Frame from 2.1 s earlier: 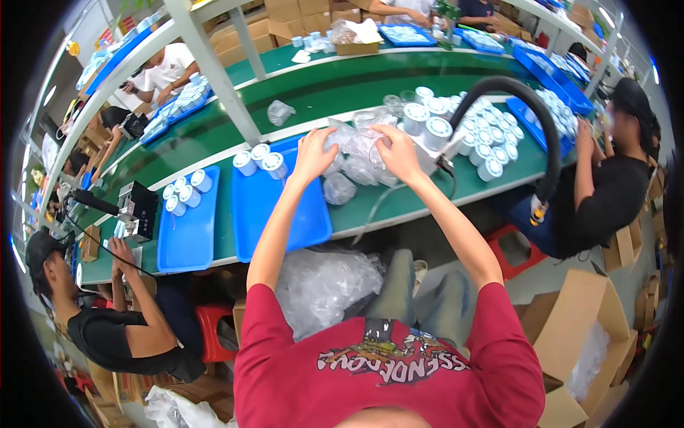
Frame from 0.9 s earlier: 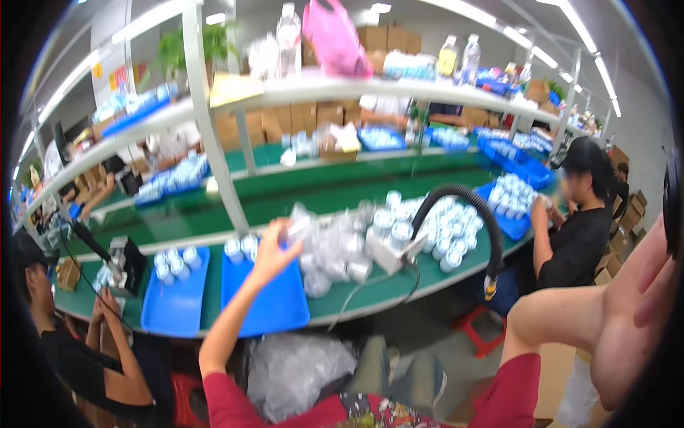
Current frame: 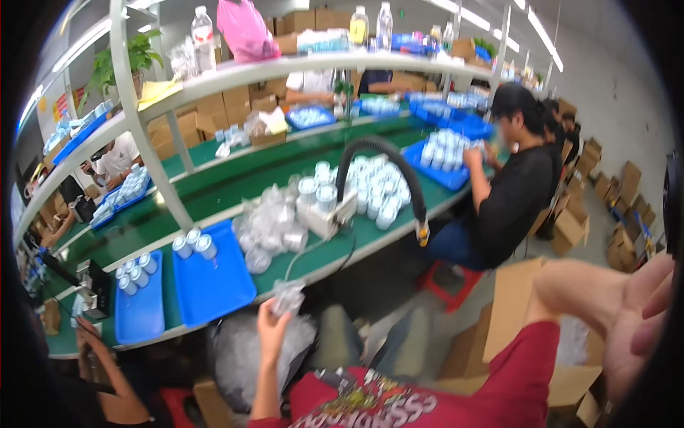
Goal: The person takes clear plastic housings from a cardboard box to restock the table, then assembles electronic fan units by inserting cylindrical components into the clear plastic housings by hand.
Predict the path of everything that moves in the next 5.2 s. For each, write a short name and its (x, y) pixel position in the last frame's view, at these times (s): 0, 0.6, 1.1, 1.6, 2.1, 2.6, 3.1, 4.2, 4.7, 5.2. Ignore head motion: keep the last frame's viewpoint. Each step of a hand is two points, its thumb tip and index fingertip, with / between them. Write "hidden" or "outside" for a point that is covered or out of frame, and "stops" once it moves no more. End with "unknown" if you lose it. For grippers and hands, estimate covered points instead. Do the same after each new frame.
clear plastic housing: (284, 302) (296, 313) (317, 304) (311, 305) (310, 290) (312, 300) (299, 306) (213, 343) (274, 338) (276, 323)
small clear plastic bag: (289, 295) (299, 306) (320, 297) (315, 298) (309, 280) (309, 295) (303, 302) hidden hidden hidden
pale blue cylindrical fan unit: (386, 217) (386, 217) (386, 217) (386, 217) (386, 217) (386, 217) (386, 217) (386, 217) (387, 222) (421, 248)
left hand: (289, 314)/(277, 298) (300, 329)/(287, 316) (323, 316)/(310, 302) (317, 319)/(301, 302) (321, 307)/(292, 284) (290, 303)/(313, 292) (280, 307)/(295, 293) (196, 339)/(209, 323) (259, 331)/(268, 318) (284, 322)/(267, 309)
right hand: (624, 301)/(630, 270) (593, 319)/(604, 287) (611, 285)/(613, 265) (607, 265)/(598, 250) (339, 291)/(339, 254) (322, 307)/(314, 283) (313, 282)/(307, 283) (269, 366)/(260, 344) (381, 225)/(395, 214) (432, 250)/(413, 245)

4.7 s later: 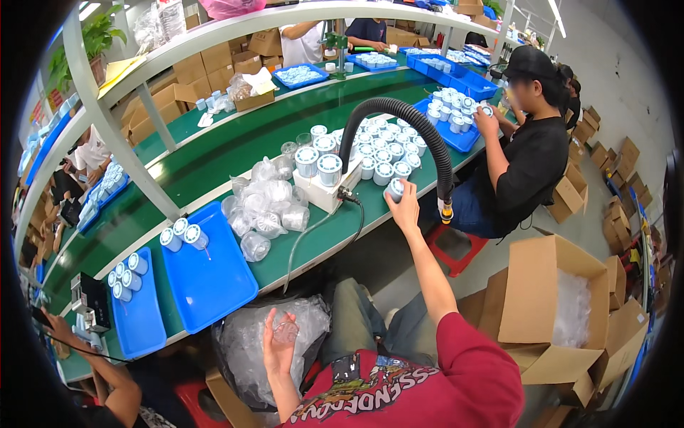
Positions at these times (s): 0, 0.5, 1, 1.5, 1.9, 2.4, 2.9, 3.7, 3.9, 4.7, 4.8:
clear plastic housing: (283, 333) (284, 315) (333, 287) (324, 286) (329, 290) (338, 280) (348, 288) (344, 283) (344, 292) (198, 269) (183, 257)
pale blue cylindrical fan unit: (395, 190) (433, 219) (422, 227) (353, 283) (354, 286) (358, 274) (353, 287) (346, 282) (346, 291) (197, 268) (182, 255)
left hand: (267, 328)/(274, 310) (292, 314)/(271, 300) (315, 283)/(328, 272) (317, 279)/(325, 266) (320, 288)/(329, 266) (330, 275)/(337, 259) (330, 278)/(352, 266) (348, 298)/(322, 268) (357, 308)/(328, 275) (193, 268)/(192, 277) (178, 255)/(184, 263)
right hand: (388, 193)/(403, 181) (445, 220)/(424, 215) (426, 231)/(434, 221) (366, 295)/(362, 275) (366, 303)/(364, 280) (368, 291)/(364, 252) (362, 307)/(362, 259) (397, 295)/(388, 281) (398, 274)/(372, 269) (265, 254)/(260, 236) (252, 258)/(245, 237)

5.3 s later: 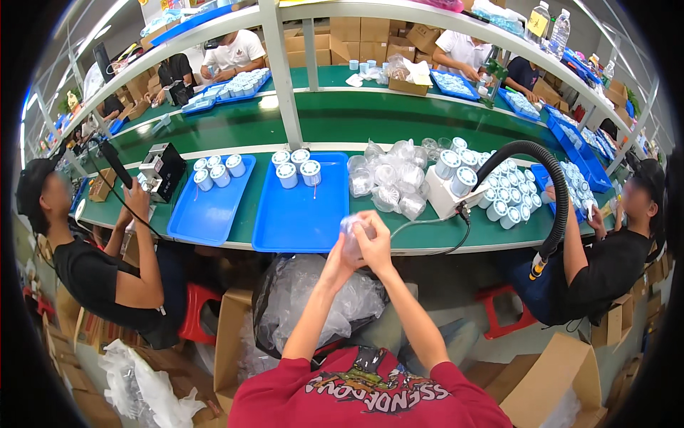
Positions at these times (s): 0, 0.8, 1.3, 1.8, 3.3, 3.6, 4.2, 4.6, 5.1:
clear plastic housing: (353, 235) (269, 279) (348, 277) (382, 286) (450, 298) (451, 297) (459, 295) (479, 310) (476, 309)
pale blue cylindrical fan unit: (497, 210) (497, 210) (492, 233) (530, 275) (454, 301) (454, 298) (460, 295) (482, 310) (478, 310)
left hand: (339, 233)/(357, 228) (244, 275)/(269, 272) (321, 270)/(349, 270) (380, 289)/(380, 276) (439, 309)/(451, 276) (439, 309)/(446, 275) (451, 320)/(448, 275) (459, 332)/(471, 281) (458, 326)/(470, 285)
right hand: (355, 225)/(360, 227) (470, 223)/(477, 219) (487, 238)/(508, 229) (529, 282)/(522, 264) (443, 324)/(475, 283) (445, 323)/(468, 285) (498, 313)/(495, 283) (510, 309)/(487, 284) (512, 303)/(478, 283)

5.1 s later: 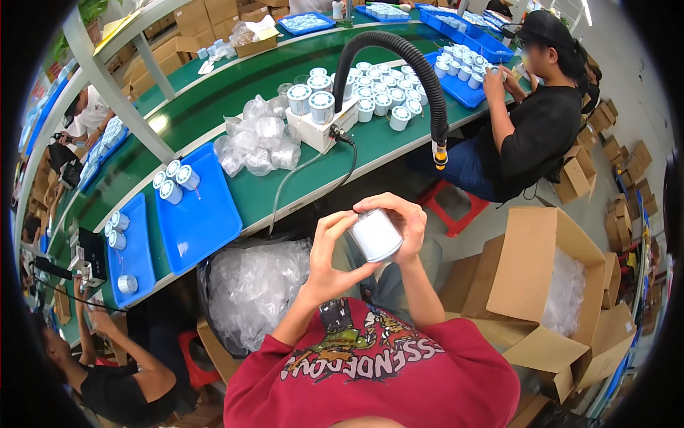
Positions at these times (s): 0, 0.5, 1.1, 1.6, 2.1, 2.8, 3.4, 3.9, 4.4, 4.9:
clear plastic housing: (374, 235) (212, 215) (170, 214) stops
pale blue cylindrical fan unit: (376, 235) (214, 214) (169, 213) stops
clear plastic housing: (232, 164) (232, 164) (222, 163) (263, 242) (245, 281) (239, 288) (184, 306) (228, 272) (270, 254) (285, 249)
small clear plastic bag: (231, 163) (231, 163) (222, 161) (260, 239) (243, 280) (233, 280) hidden hidden hidden hidden
pale blue cylindrical fan unit: (400, 118) (400, 118) (400, 118) (400, 118) (400, 118) (400, 118) (400, 118) (397, 154) (438, 170) (435, 171)
left hand: (373, 257)/(354, 214) (212, 216)/(199, 218) (242, 170)/(226, 154) (266, 240)/(274, 220) (234, 273)/(252, 255) (229, 288)/(246, 270) (176, 317)/(180, 299) (218, 280)/(223, 265) (253, 259)/(262, 241) (269, 259)/(274, 236)
right hand: (414, 212)/(366, 206) (365, 207)/(359, 195) (384, 229)/(380, 223) (272, 230)/(265, 221) (239, 275)/(238, 273) (228, 268)/(223, 265) (292, 221)/(290, 215) (390, 155)/(411, 146) (446, 171)/(429, 164) (439, 177)/(441, 170)

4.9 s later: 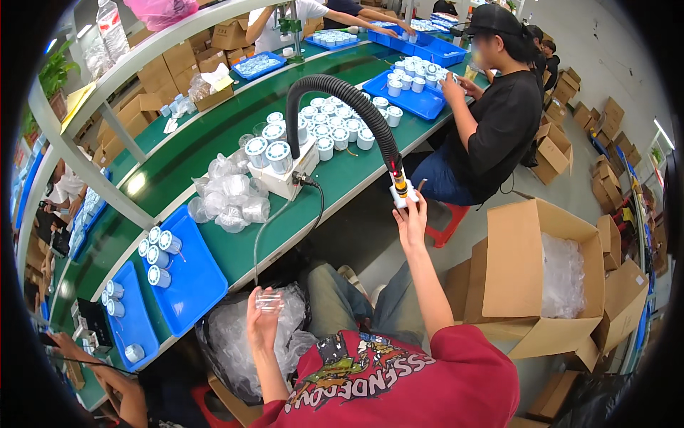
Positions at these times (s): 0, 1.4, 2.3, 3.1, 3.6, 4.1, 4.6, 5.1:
clear plastic housing: (268, 302) (306, 266) (313, 269) (323, 263) (324, 264) (333, 282) (322, 276) (321, 276)
pale blue cylindrical fan unit: (403, 195) (318, 272) (309, 273) (317, 266) (317, 267) (325, 287) (311, 282) (311, 281)
left hand: (258, 310)/(259, 287) (310, 281)/(293, 246) (315, 287)/(301, 246) (334, 290)/(307, 254) (337, 289)/(304, 254) (334, 305)/(318, 258) (328, 298)/(307, 260) (329, 297)/(303, 261)
right hand: (408, 200)/(410, 192) (340, 286)/(334, 246) (331, 293)/(329, 240) (353, 292)/(338, 251) (369, 287)/(344, 257) (354, 300)/(347, 263) (359, 257)/(328, 238) (349, 272)/(327, 235)

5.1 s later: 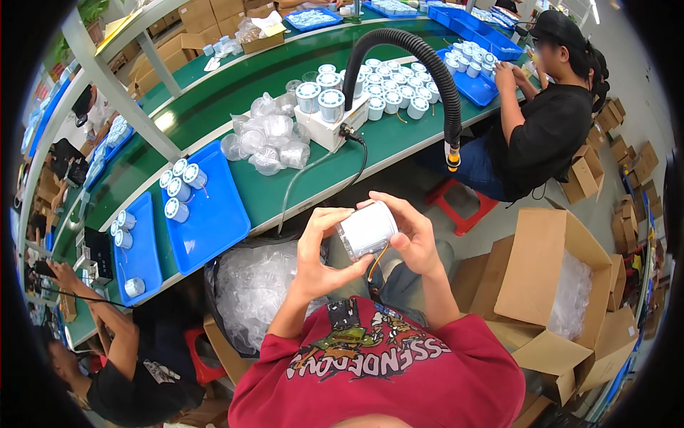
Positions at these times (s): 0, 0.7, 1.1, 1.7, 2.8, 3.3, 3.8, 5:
pale blue cylindrical fan unit: (369, 229) (310, 276) (368, 245) (390, 254) (395, 250) (390, 252) (404, 213) (367, 216)
clear plastic housing: hidden hidden (246, 137) (271, 203) (260, 184) (249, 185) (244, 181) (345, 224)
small clear plastic bag: hidden hidden (243, 132) (267, 198) (251, 174) hidden hidden hidden
left hand: (364, 255)/(349, 211) (243, 349)/(232, 350) (251, 141)/(240, 131) (275, 208)/(270, 204) (243, 146)/(237, 152) (279, 285)/(273, 281) (258, 186)/(242, 166) (357, 246)/(343, 200)
right hand: (396, 231)/(377, 190) (314, 292)/(315, 268) (367, 258)/(378, 239) (389, 261)/(401, 246) (396, 257)/(407, 243) (390, 257)/(400, 244) (404, 222)/(418, 209) (379, 217)/(368, 194)

